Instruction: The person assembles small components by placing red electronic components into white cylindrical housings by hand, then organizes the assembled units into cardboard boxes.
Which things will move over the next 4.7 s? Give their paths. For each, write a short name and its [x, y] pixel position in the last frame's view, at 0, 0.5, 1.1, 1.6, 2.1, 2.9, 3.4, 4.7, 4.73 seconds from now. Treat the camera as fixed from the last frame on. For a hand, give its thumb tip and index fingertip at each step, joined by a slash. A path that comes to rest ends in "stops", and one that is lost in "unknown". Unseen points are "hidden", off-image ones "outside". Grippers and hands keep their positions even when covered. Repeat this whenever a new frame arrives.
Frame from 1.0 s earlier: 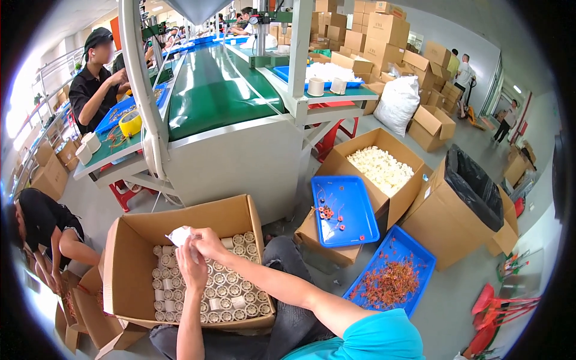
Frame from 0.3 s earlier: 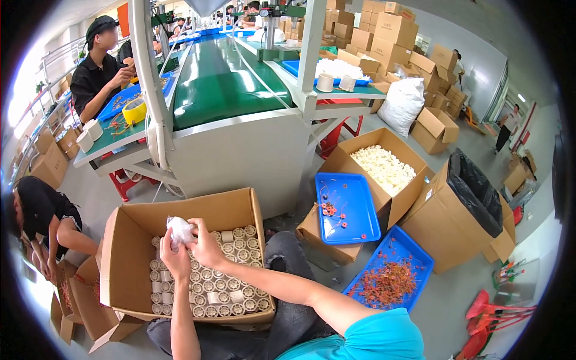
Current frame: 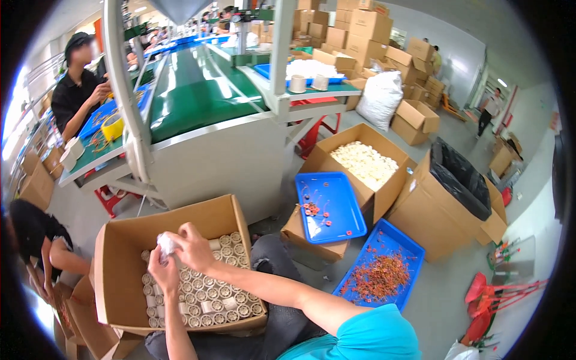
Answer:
crumpled white wrapping sheet: [167, 244] [175, 247] [176, 243] [465, 174] hidden hidden hidden hidden hidden
left hand: [168, 257]/[162, 246] [178, 259]/[175, 243] [176, 255]/[169, 244] [200, 262]/[197, 249] outside [193, 263]/[189, 252] [158, 305]/[148, 294] [170, 263]/[159, 250] [173, 265]/[161, 250]
right hand: [177, 250]/[169, 233] [177, 245]/[173, 234] [180, 243]/[175, 227] [465, 187]/[478, 171] [450, 137]/[459, 127] [296, 300]/[307, 277] [300, 309]/[311, 283] [332, 226]/[335, 222] [331, 223]/[334, 220]

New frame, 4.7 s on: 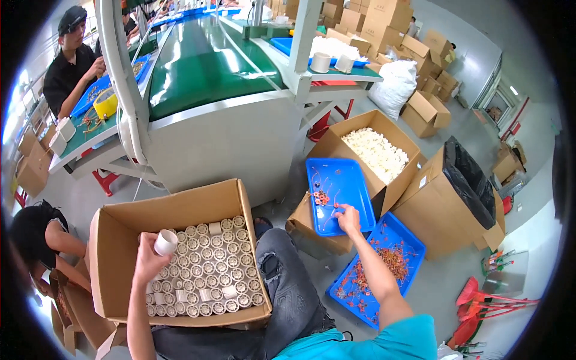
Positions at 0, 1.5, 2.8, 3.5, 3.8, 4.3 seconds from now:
white cylindrical housing: [167, 242] [159, 261] [174, 265] [188, 270] stops
red electronic component with wire leads: [337, 206] [184, 227] [177, 264] hidden hidden hidden
left hand: [172, 255]/[159, 239] [172, 261]/[150, 251] [184, 265]/[167, 250] [198, 268]/[185, 254] stops
right hand: [338, 213]/[341, 210] [201, 220]/[198, 211] [190, 264]/[180, 253] [190, 272]/[185, 264] stops

